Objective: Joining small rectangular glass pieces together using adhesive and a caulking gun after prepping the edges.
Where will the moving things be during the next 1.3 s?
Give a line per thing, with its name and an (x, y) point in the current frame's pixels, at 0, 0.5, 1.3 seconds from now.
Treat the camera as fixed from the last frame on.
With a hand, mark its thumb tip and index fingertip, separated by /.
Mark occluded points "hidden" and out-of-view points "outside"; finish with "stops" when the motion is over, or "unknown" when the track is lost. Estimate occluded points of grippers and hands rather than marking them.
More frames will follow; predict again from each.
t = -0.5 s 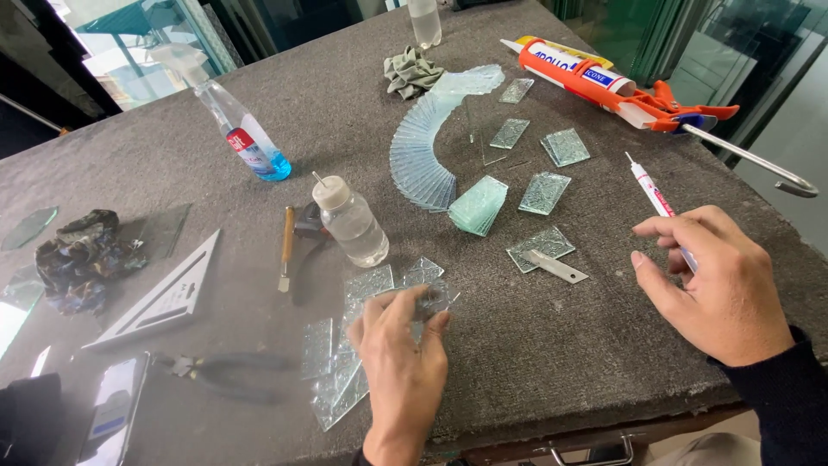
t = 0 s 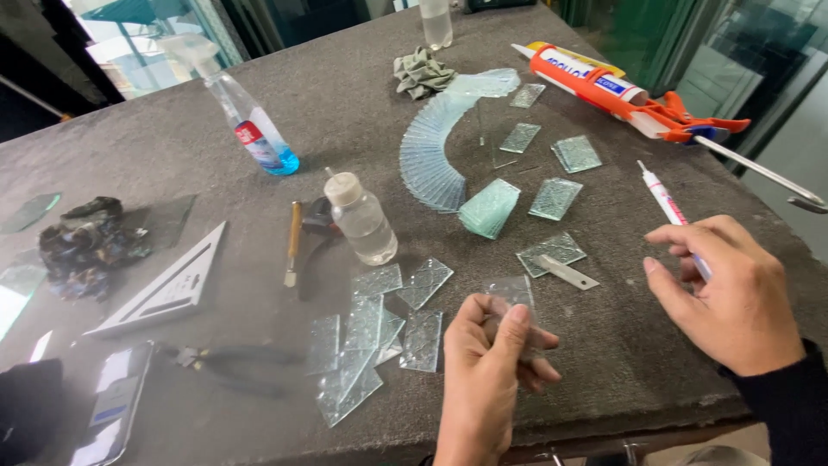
small rectangular glass piece: (512, 315) (557, 313) (528, 341)
white marker pen with red label: (673, 216) (680, 221) (692, 229)
left hand: (518, 304)/(515, 319) (562, 292)/(541, 320) (482, 328)/(486, 294)

